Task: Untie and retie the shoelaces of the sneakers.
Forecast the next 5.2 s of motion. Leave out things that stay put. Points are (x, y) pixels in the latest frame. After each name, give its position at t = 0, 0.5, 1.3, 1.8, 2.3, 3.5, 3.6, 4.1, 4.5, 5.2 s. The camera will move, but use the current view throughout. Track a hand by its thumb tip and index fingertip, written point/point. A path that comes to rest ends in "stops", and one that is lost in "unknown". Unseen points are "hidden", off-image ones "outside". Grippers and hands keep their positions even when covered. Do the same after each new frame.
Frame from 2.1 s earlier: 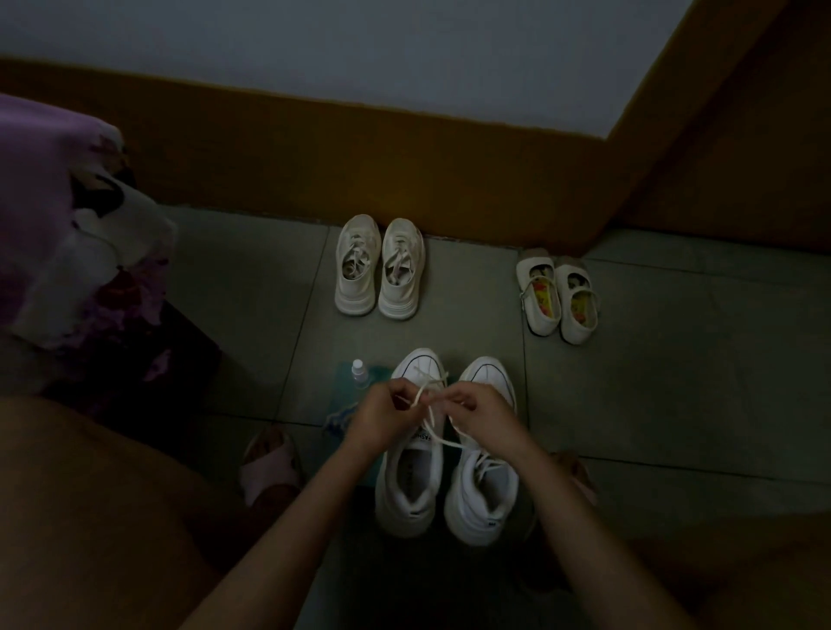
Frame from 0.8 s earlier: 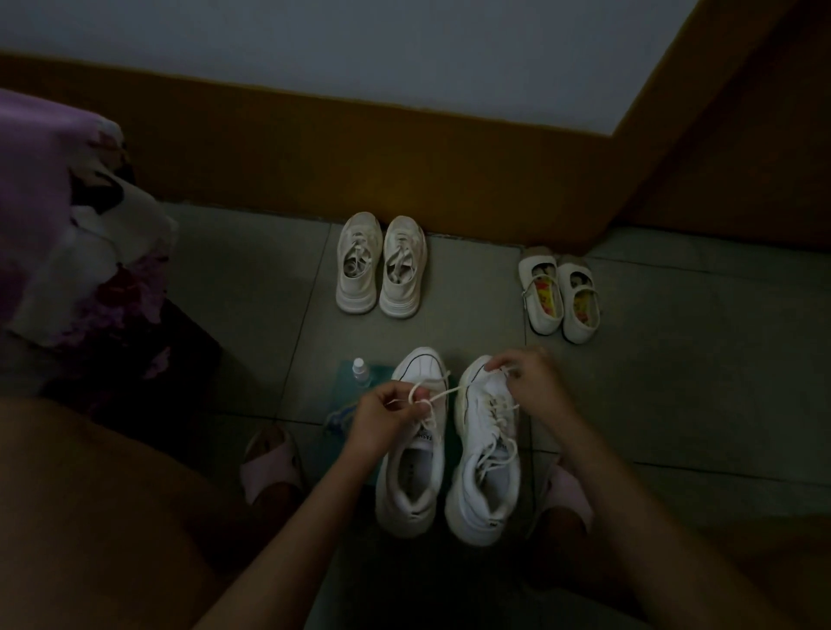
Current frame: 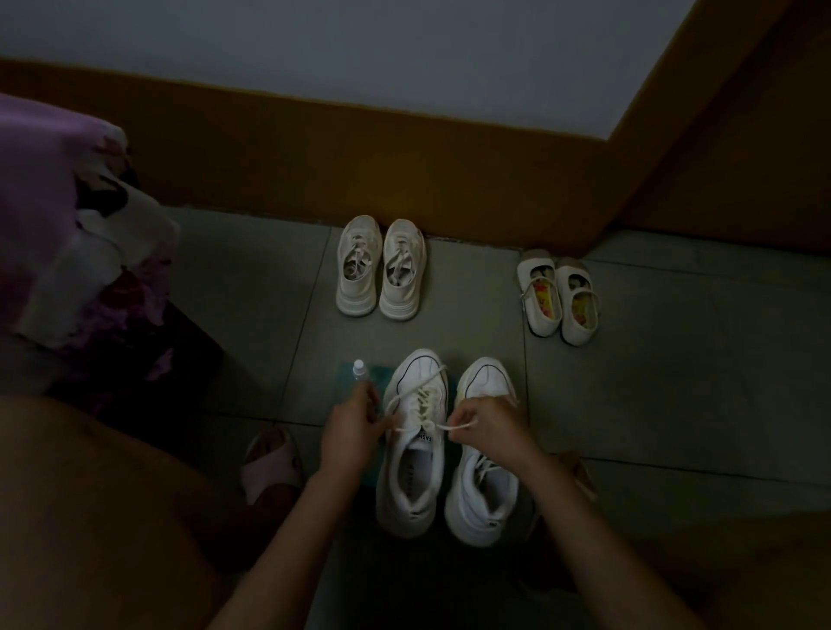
left hand: (399, 418)/(379, 407) (406, 415)/(394, 420) (408, 389)/(424, 393) (428, 390)/(435, 396) (445, 406)/(444, 403) (419, 394)/(433, 393) (419, 395)/(433, 393) (419, 408)/(423, 398) (419, 407)/(421, 402) (424, 410)/(428, 403)
right hand: (447, 435)/(447, 430) (439, 430)/(446, 433) (459, 441)/(459, 437) (415, 391)/(435, 411) (424, 384)/(423, 381) (437, 392)/(433, 396) (430, 409)/(427, 412) (433, 414)/(426, 408) (422, 413)/(427, 411) (437, 410)/(433, 407)

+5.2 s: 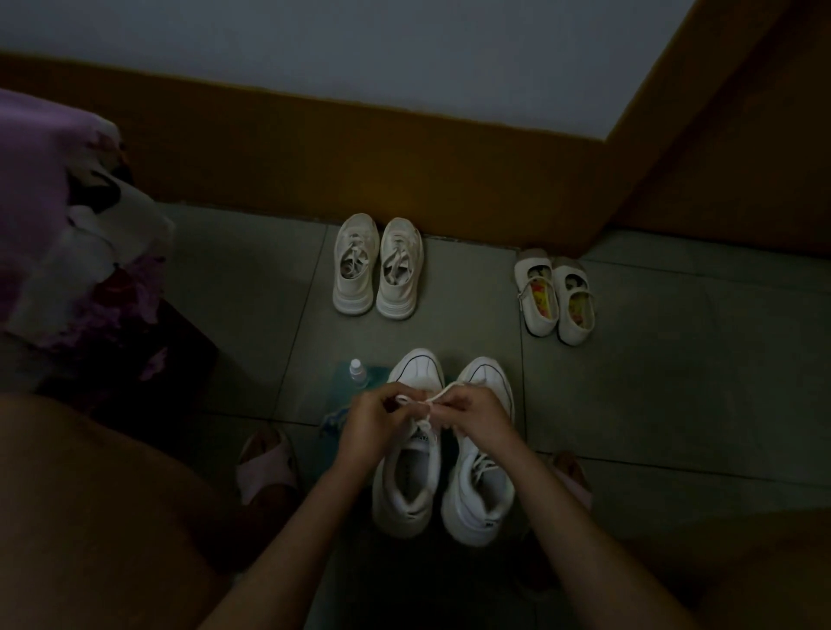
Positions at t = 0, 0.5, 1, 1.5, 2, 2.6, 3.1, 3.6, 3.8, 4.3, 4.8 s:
left hand: (421, 410)/(425, 403) (389, 403)/(386, 409) (373, 411)/(375, 418) (374, 408)/(376, 416) (366, 409)/(370, 416) (371, 409)/(374, 418) (420, 407)/(418, 418) (425, 428)/(404, 428) (409, 429)/(400, 437) (394, 420)/(394, 424) (397, 425)/(393, 426)
right hand: (434, 410)/(430, 407) (455, 424)/(453, 430) (462, 423)/(457, 431) (461, 425)/(460, 435) (470, 420)/(465, 426) (472, 422)/(466, 429) (446, 426)/(448, 429) (442, 425)/(449, 429) (455, 420)/(463, 429) (471, 412)/(472, 425) (473, 407)/(481, 428)

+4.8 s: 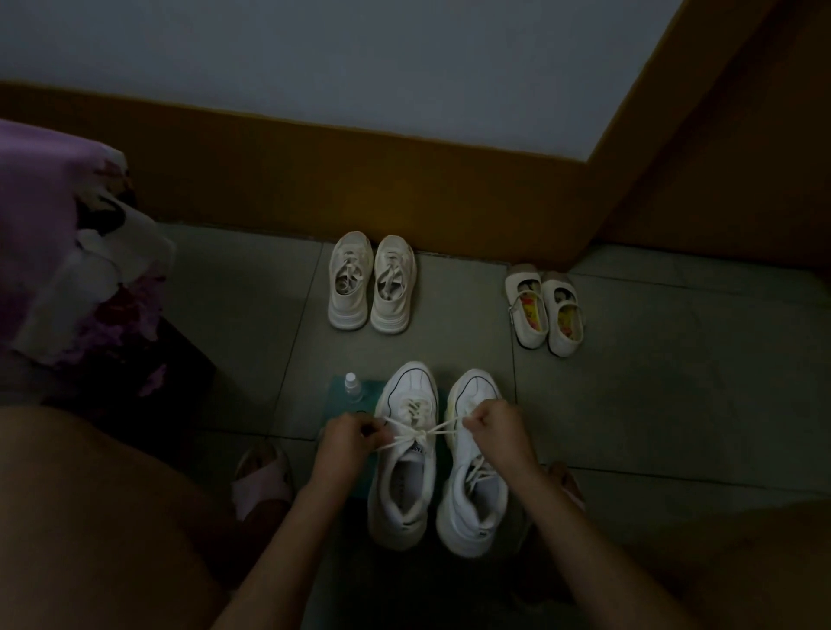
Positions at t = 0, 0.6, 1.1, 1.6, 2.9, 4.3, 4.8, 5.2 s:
left hand: (391, 437)/(386, 438) (424, 409)/(424, 407) (481, 448)/(488, 434) (490, 409)/(492, 423) (503, 377)/(514, 390) (488, 412)/(491, 398) (483, 404)/(496, 399) (495, 408)/(501, 396)
right hand: (464, 418)/(473, 438) (493, 420)/(496, 422) (489, 449)/(498, 458) (504, 404)/(505, 417) (524, 392)/(520, 376) (502, 435)/(505, 429) (504, 423)/(496, 399) (501, 415)/(495, 398)

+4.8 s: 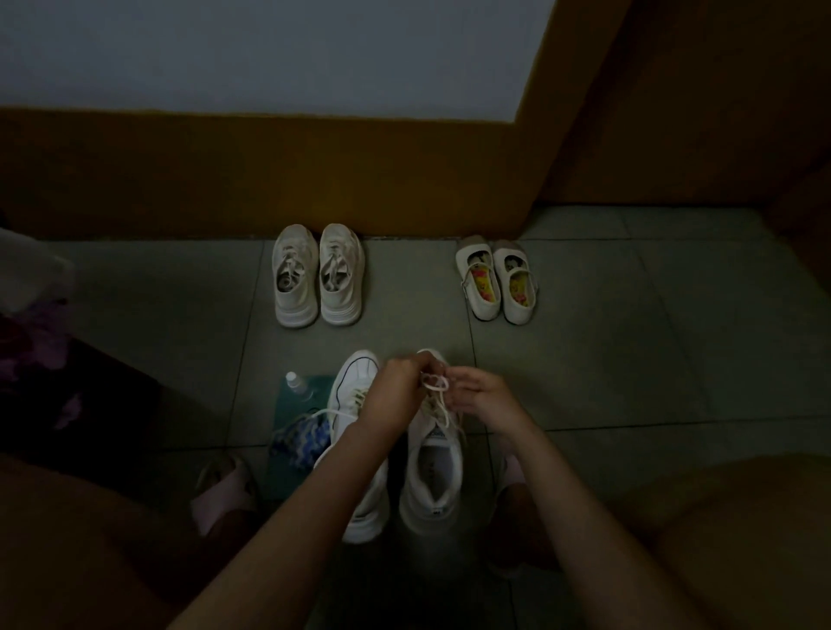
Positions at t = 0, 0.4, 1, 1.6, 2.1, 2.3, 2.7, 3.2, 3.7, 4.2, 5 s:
left hand: (428, 383)/(440, 376) (439, 386)/(445, 373) (437, 385)/(442, 372) (381, 394)/(372, 389) (418, 417)/(413, 416) (402, 406)/(401, 420) (420, 379)/(430, 400) (404, 381)/(420, 394) (443, 402)/(449, 416) (443, 392)/(446, 410) (435, 394)/(446, 393)
right hand: (452, 399)/(443, 377) (447, 392)/(442, 375) (468, 390)/(456, 377) (481, 432)/(474, 422) (461, 421)/(468, 428) (485, 423)/(495, 433) (459, 421)/(463, 427) (464, 435)/(468, 440) (443, 398)/(445, 397) (448, 389)/(437, 385) (440, 399)/(445, 402)

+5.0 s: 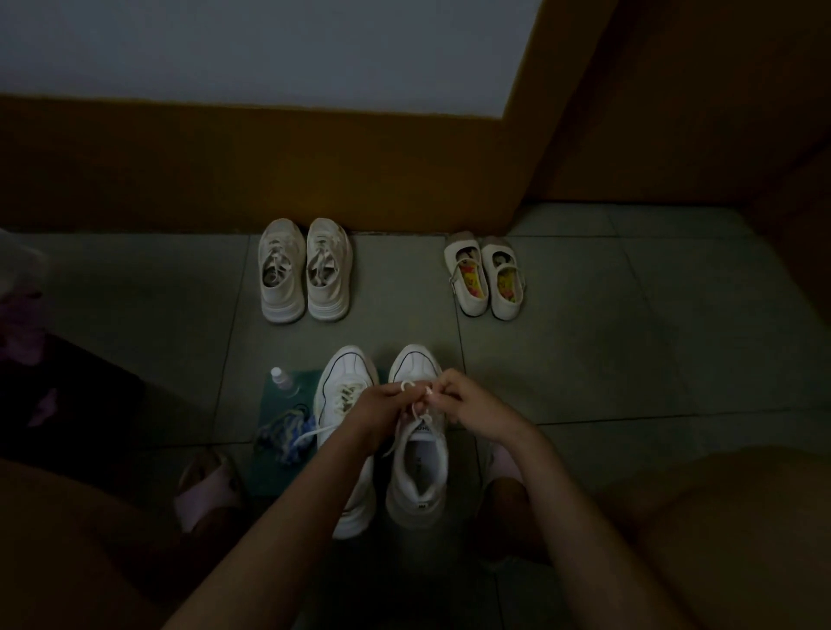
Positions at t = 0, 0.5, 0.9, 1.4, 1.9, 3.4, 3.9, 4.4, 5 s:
left hand: (422, 389)/(432, 388) (417, 401)/(423, 397) (420, 401)/(425, 397) (425, 403)/(426, 397) (402, 399)/(400, 404) (366, 396)/(374, 412) (357, 395)/(368, 411) (379, 416)/(328, 389) (372, 432)/(321, 414)
right hand: (426, 394)/(431, 397) (430, 411)/(422, 415) (430, 408)/(424, 406) (435, 405)/(433, 404) (453, 419)/(453, 421) (465, 419)/(467, 427) (465, 419)/(469, 425) (404, 409)/(433, 394) (393, 438)/(440, 418)

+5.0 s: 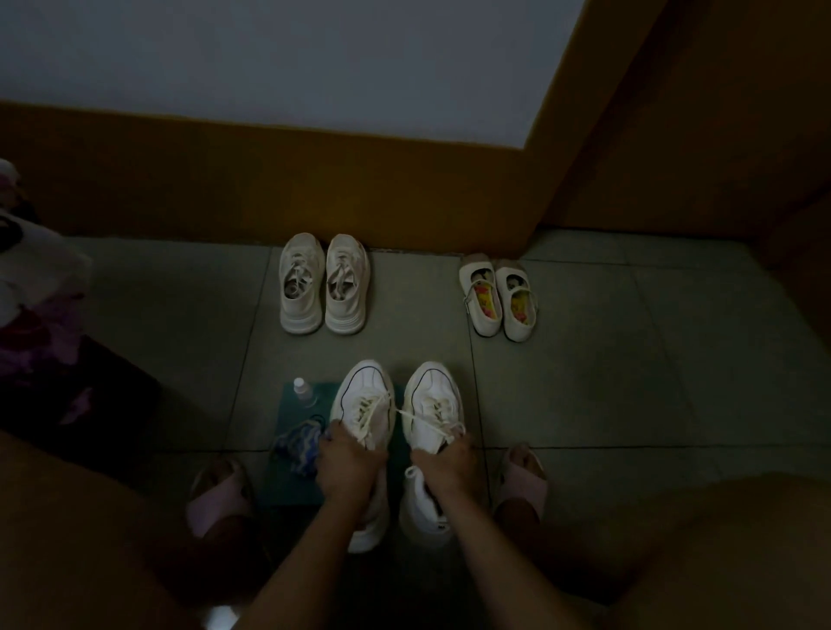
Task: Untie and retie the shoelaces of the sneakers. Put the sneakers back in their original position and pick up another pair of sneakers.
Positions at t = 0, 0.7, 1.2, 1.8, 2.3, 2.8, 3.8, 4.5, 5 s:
white sneaker with dark trim: (362, 452) (362, 451) (377, 410) (397, 278) stops
white sneaker with dark trim: (432, 452) (433, 452) (445, 415) (448, 293) (437, 285) stops
cream mesh sneaker: (347, 283) (347, 283) (347, 283) (347, 283) (347, 283) (347, 283) (344, 283) (350, 292) (353, 268)
left hand: (389, 446)/(339, 426) (389, 457)/(338, 420) (387, 415)/(351, 392) (406, 276)/(375, 261) (403, 276)/(380, 269) (409, 274)/(388, 267) (328, 237)/(296, 236) (314, 274)/(285, 270) (309, 251)/(284, 249)
right hand: (410, 454)/(456, 436) (418, 455)/(460, 441) (436, 416)/(469, 409) (439, 287)/(465, 288) (434, 277)/(452, 283) (429, 277)/(455, 279) (338, 243)/(368, 229) (327, 275)/(368, 266) (335, 252)/(370, 236)

